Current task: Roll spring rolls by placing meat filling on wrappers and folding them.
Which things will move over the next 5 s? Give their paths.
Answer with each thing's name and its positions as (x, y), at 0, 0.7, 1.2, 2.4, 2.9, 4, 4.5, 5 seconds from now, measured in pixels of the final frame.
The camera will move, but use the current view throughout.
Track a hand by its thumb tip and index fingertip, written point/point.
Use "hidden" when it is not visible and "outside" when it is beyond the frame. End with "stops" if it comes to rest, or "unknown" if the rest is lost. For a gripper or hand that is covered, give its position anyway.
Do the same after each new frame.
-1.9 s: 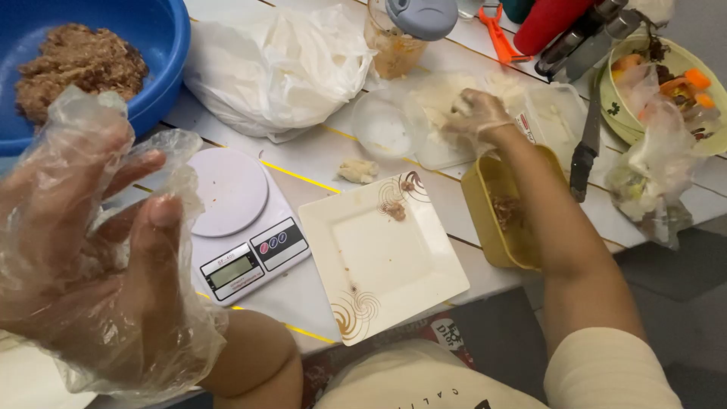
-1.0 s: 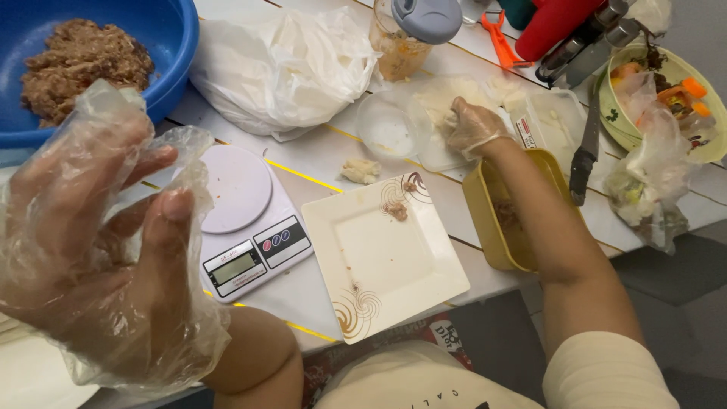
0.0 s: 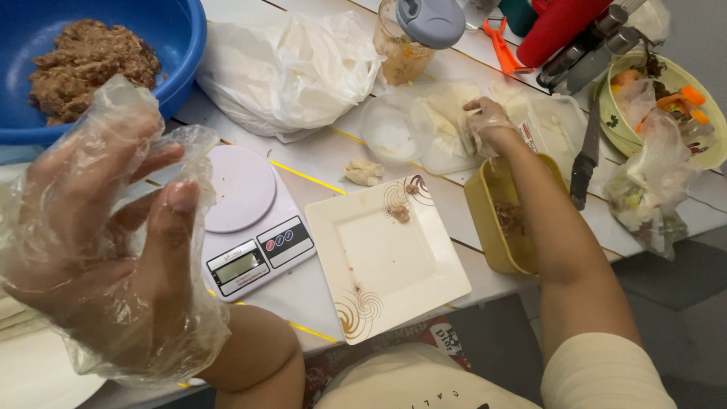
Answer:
thin spring roll wrapper: (452, 119) (454, 116) (461, 115) (419, 249) (402, 289) (399, 276) (394, 274) (395, 270)
left hand: (183, 171)/(137, 126) (186, 166)/(148, 127) (200, 167)/(174, 131) (432, 244)/(446, 188) (416, 287)/(418, 250) (415, 341)/(412, 311) (362, 258)/(352, 237) (360, 253)/(357, 235)
right hand: (476, 124)/(465, 110) (472, 122)/(464, 121) (473, 111)/(472, 112) (447, 201)/(439, 195) (446, 140)/(445, 123) (435, 281)/(428, 282) (417, 233)/(416, 212) (408, 212)/(403, 197)

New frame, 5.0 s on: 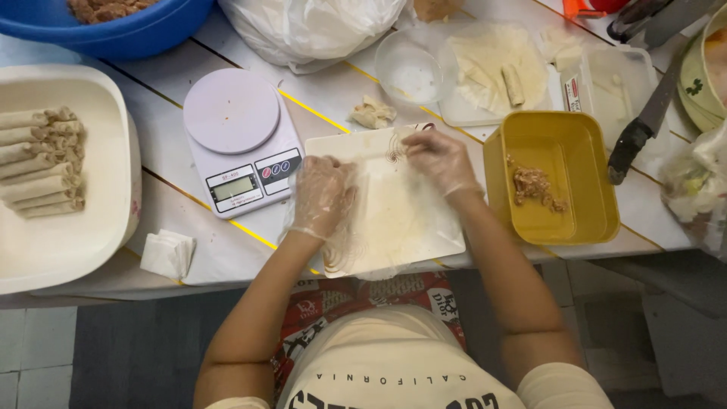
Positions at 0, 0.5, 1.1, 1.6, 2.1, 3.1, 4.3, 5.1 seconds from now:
thin spring roll wrapper: (386, 214) (383, 217) (380, 208) (391, 195) (376, 188) (373, 188) (376, 182) (376, 182)
small portion of meat filling: (404, 155) hidden hidden hidden hidden hidden (380, 198) (381, 202)
left hand: (353, 191)/(353, 173) (363, 190)/(360, 184) (355, 168)/(359, 153) (371, 201)/(367, 181) (390, 235)/(389, 235) (403, 234)/(403, 238) (374, 206)/(376, 194) (369, 210)/(373, 202)
right hand: (409, 156)/(406, 140) (410, 176)/(388, 164) (407, 174)/(407, 169) (420, 149)/(420, 138) (399, 153)/(406, 148) (413, 148)/(408, 139) (379, 204)/(378, 193) (389, 208)/(385, 200)

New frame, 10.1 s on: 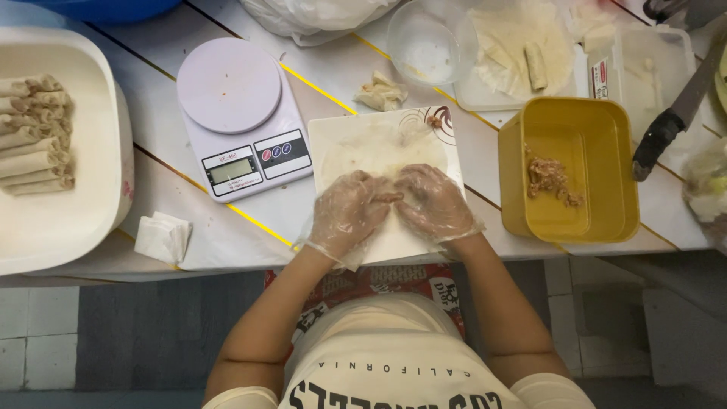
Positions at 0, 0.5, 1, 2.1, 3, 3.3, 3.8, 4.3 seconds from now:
left hand: (383, 208)/(380, 194) (377, 203)/(381, 200) (388, 197)/(393, 198) (377, 205)/(376, 193) (358, 194)/(374, 183) (374, 204)/(377, 200) (385, 211)/(378, 199) (372, 204)/(373, 202)
right hand: (395, 200)/(396, 186) (401, 200)/(398, 192) (396, 206)/(393, 194) (405, 172)/(395, 169) (406, 207)/(402, 186) (393, 204)/(391, 193) (394, 203)/(388, 183) (392, 201)/(393, 192)

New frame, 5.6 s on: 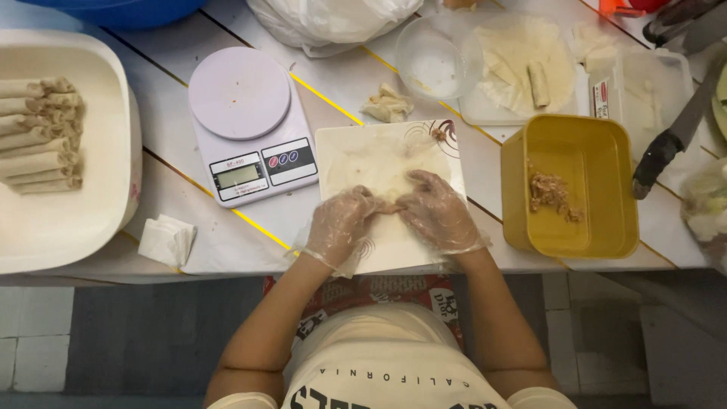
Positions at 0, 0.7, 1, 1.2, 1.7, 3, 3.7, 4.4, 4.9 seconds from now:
left hand: (377, 213)/(382, 207) (379, 216)/(378, 206) (389, 214)/(394, 204) (384, 214)/(386, 212) (388, 214)/(387, 208) (310, 200)/(303, 184) (308, 203)/(305, 194) (365, 218)/(375, 211) (358, 205)/(375, 194)
right hand: (403, 212)/(401, 203) (399, 209)/(398, 194) (404, 214)/(402, 197) (403, 211)/(401, 205) (395, 214)/(395, 200) (340, 212)/(340, 213) (340, 198)/(346, 201) (401, 197)/(403, 179) (396, 206)/(387, 196)

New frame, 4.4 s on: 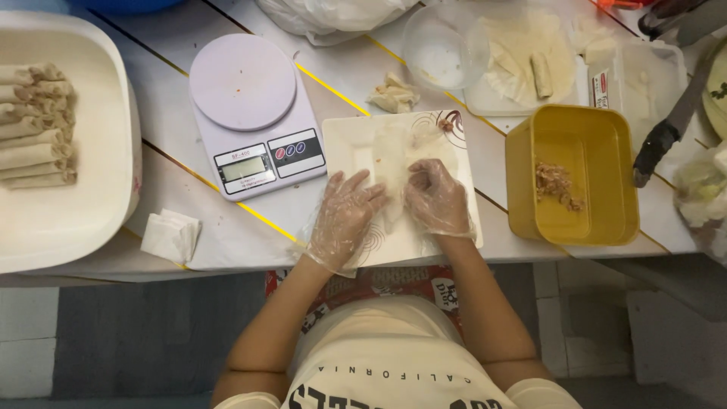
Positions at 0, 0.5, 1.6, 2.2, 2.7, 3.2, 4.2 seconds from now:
thin spring roll wrapper: (403, 176) (408, 168) (412, 177) (403, 179) (407, 178) (412, 173) (432, 193)
left hand: (374, 209)/(384, 202) (366, 197)/(384, 185) (366, 203)/(382, 191) (373, 207)/(380, 197) (371, 208)/(379, 199) (376, 220)/(380, 220) (449, 155)/(453, 156)
right hand: (410, 188)/(412, 170) (405, 197)/(396, 187) (446, 93)/(438, 82) (416, 174)/(389, 152) (426, 167)/(401, 148) (411, 219)/(393, 209) (494, 207)/(492, 200)

